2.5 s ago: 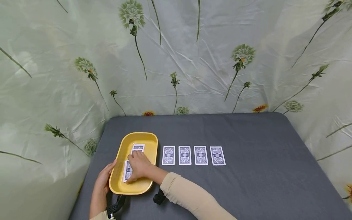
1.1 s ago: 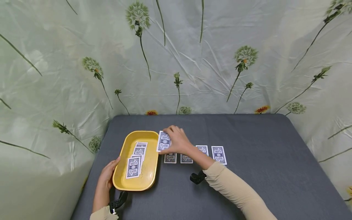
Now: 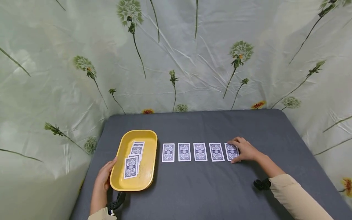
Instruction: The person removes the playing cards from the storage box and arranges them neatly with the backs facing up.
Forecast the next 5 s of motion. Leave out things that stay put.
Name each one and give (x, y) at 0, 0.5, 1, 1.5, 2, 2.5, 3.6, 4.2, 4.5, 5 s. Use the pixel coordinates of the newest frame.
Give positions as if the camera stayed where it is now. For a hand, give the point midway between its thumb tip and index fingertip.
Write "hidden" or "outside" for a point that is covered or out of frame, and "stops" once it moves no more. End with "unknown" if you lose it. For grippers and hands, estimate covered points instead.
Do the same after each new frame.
right hand: (228, 153) (228, 153) (229, 154) (224, 149) (190, 140) (167, 145) (127, 166) (124, 166) (126, 168) (126, 168)

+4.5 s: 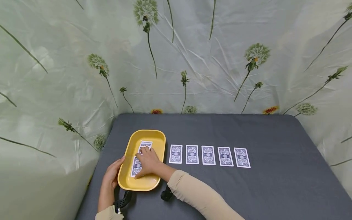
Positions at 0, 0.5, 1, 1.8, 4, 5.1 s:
blue-backed playing card: (138, 166) (138, 166) (137, 166) (140, 157) (260, 161) (261, 162)
right hand: (133, 167) (134, 168) (133, 168) (137, 158) (256, 164) (253, 157)

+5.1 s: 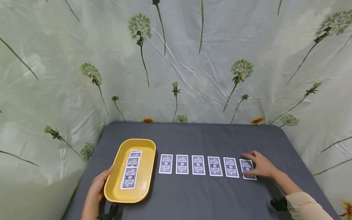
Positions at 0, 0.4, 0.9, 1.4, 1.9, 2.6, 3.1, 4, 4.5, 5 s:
right hand: (241, 165) (219, 148) (156, 154) (126, 180) stops

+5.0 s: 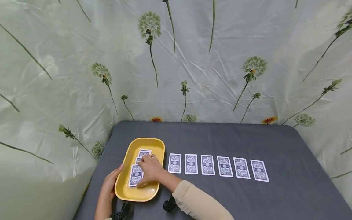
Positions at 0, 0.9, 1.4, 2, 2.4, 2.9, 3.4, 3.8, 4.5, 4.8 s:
blue-backed playing card: (136, 175) (160, 166) (174, 178) (175, 191) stops
blue-backed playing card: hidden (138, 176) (138, 176) (138, 176) (138, 176) (138, 176) (138, 176) (137, 177) (140, 169) (166, 164)
right hand: (136, 177) (158, 167) (173, 179) (173, 193) (172, 193) (157, 177) (133, 176) (135, 180) (138, 171) (163, 165)

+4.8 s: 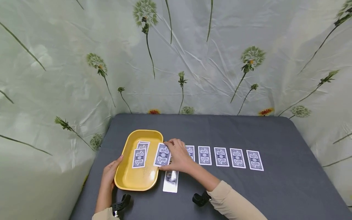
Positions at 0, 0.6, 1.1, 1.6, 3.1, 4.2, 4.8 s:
blue-backed playing card: (163, 155) (189, 174) (189, 178) (190, 178) (187, 176) stops
blue-backed playing card: (139, 158) (139, 158) (139, 158) (139, 158) (139, 158) (137, 160) (132, 155)
right hand: (160, 157) (186, 175) (186, 181) (185, 176) (130, 164) (133, 162) (128, 157)

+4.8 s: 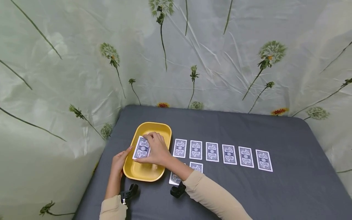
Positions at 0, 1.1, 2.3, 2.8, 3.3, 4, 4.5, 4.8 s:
blue-backed playing card: (142, 149) (213, 150) (214, 176) stops
right hand: (138, 149) (208, 151) (208, 177) (207, 173) (201, 160) (169, 148) (148, 153) (142, 153)

